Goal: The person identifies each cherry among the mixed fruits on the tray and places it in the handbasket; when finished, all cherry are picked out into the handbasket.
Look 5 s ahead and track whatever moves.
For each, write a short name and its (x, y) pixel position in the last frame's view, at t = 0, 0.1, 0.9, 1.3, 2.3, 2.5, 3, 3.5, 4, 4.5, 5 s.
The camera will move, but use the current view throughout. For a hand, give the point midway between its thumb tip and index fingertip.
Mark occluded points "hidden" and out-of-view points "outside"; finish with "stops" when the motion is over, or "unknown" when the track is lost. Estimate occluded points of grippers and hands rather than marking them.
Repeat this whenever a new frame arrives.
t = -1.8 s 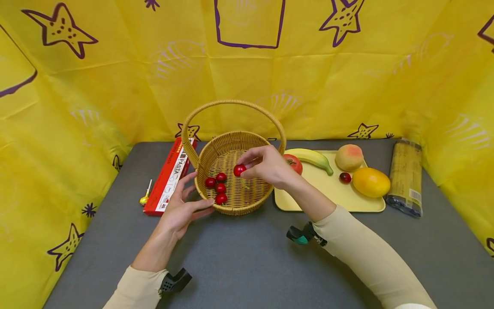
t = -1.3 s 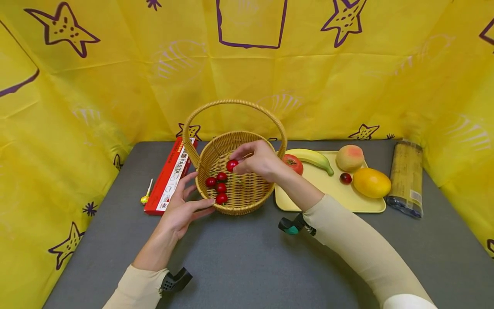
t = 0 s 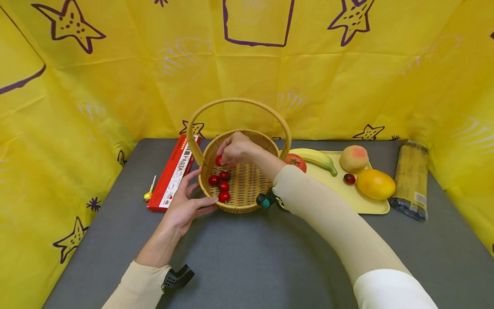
bright red cherry: (220, 160) (219, 162) (215, 168) stops
right hand: (215, 161) (215, 161) (212, 167) (212, 167) (217, 163) (220, 163) (231, 167) (258, 170) (286, 172) (316, 168) (333, 165)

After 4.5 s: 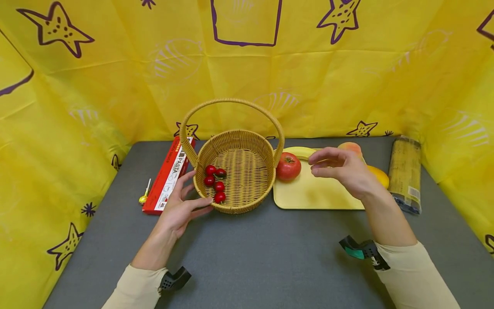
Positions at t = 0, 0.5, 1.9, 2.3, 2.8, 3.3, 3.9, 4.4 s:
right hand: (309, 166) (326, 163) (330, 171) (331, 172) (330, 174) (328, 173) (330, 173) (328, 177)

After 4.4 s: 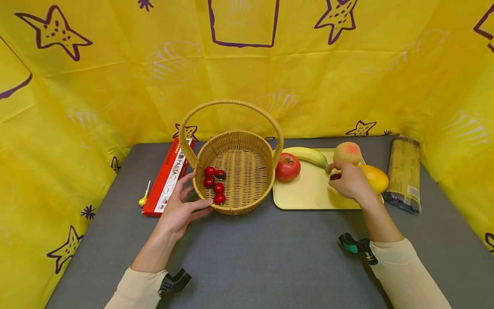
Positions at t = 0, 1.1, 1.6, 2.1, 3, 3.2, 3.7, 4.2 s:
dark red cherry: (335, 178) (323, 185) (318, 184) (311, 182) (286, 175) (278, 175) (254, 175) (240, 169)
right hand: (328, 177) (321, 187) (316, 186) (309, 184) (283, 178) (274, 178) (251, 176) (237, 171)

